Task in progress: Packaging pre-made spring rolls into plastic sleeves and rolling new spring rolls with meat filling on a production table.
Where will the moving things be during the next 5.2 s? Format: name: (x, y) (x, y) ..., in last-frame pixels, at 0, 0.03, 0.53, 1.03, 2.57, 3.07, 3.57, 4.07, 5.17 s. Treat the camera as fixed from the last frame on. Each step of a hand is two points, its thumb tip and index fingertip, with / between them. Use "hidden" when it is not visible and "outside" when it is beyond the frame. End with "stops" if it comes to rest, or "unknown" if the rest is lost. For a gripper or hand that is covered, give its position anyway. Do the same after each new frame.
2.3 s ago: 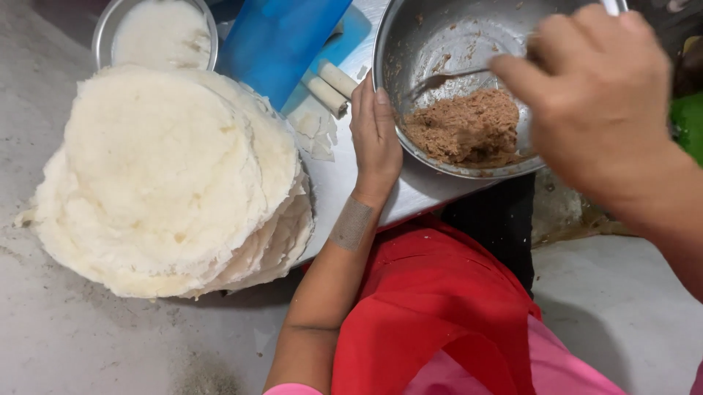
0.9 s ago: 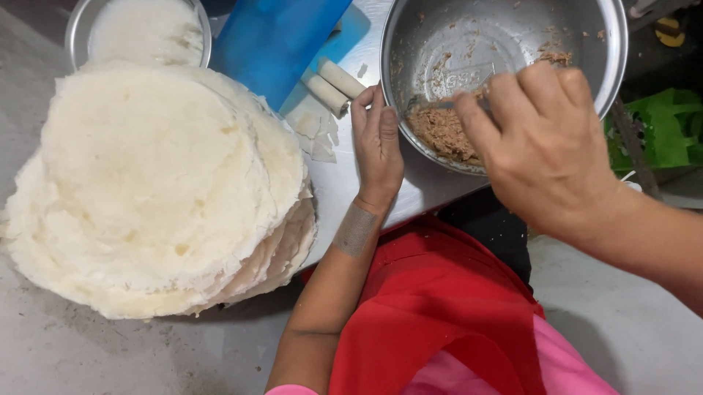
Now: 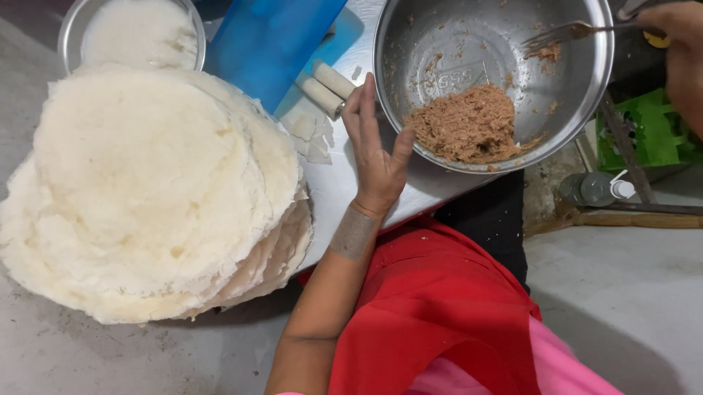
metal fork: (593, 26) (597, 24) (595, 50) (581, 43) (595, 13) (574, 109) (536, 121) (598, 69) (507, 145)
left hand: (404, 128)/(369, 78) (410, 130)/(373, 79) (430, 135)/(386, 83) (426, 131)/(386, 83) (422, 130)/(383, 80) (422, 133)/(391, 91) (416, 134)/(395, 97) (420, 136)/(394, 101) (418, 155)/(390, 102)

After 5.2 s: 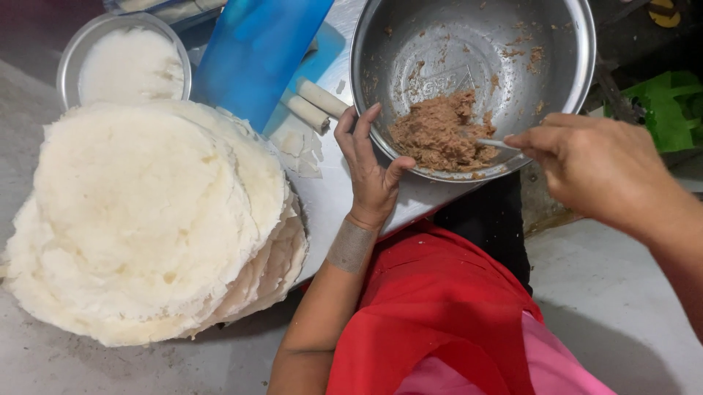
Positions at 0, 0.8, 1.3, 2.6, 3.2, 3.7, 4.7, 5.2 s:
steel mixing bowl with meat filling: (473, 68) (473, 68) (473, 68) (473, 68) (473, 68) (470, 67) outside outside
metal fork: (500, 144) (522, 103) (518, 116) (528, 113) (507, 106) outside stops
left hand: (405, 162)/(376, 109) (404, 159)/(375, 107) (401, 157)/(373, 106) (396, 154)/(379, 112) (390, 151)/(377, 111) (377, 133)/(344, 97) outside outside
right hand: (543, 146)/(511, 136) (584, 100)/(540, 95) (589, 100)/(542, 98) (586, 85)/(545, 95) (589, 90)/(540, 77) (660, 42)/(672, 22) unknown

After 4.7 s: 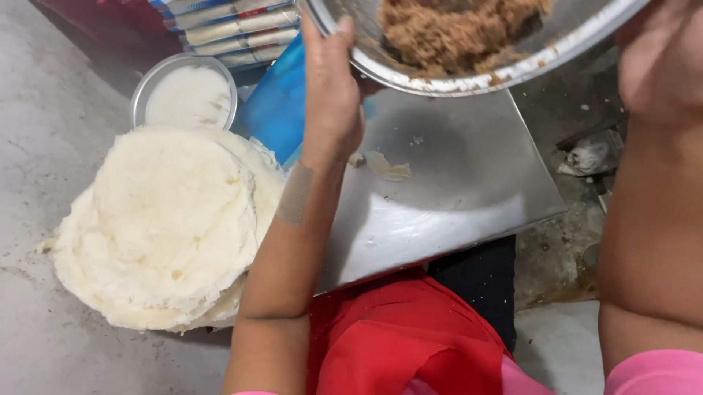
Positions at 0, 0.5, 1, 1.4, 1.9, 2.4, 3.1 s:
steel mixing bowl with meat filling: (472, 22) outside outside (506, 33) (481, 60) stops
beige cloth: hidden (426, 64) (436, 74) (440, 127) stops
left hand: (348, 32)/outside (324, 9)/outside (358, 10)/outside (408, 79)/(391, 47) (424, 117)/(385, 102) (419, 136)/(385, 115) (342, 135)/(336, 129)

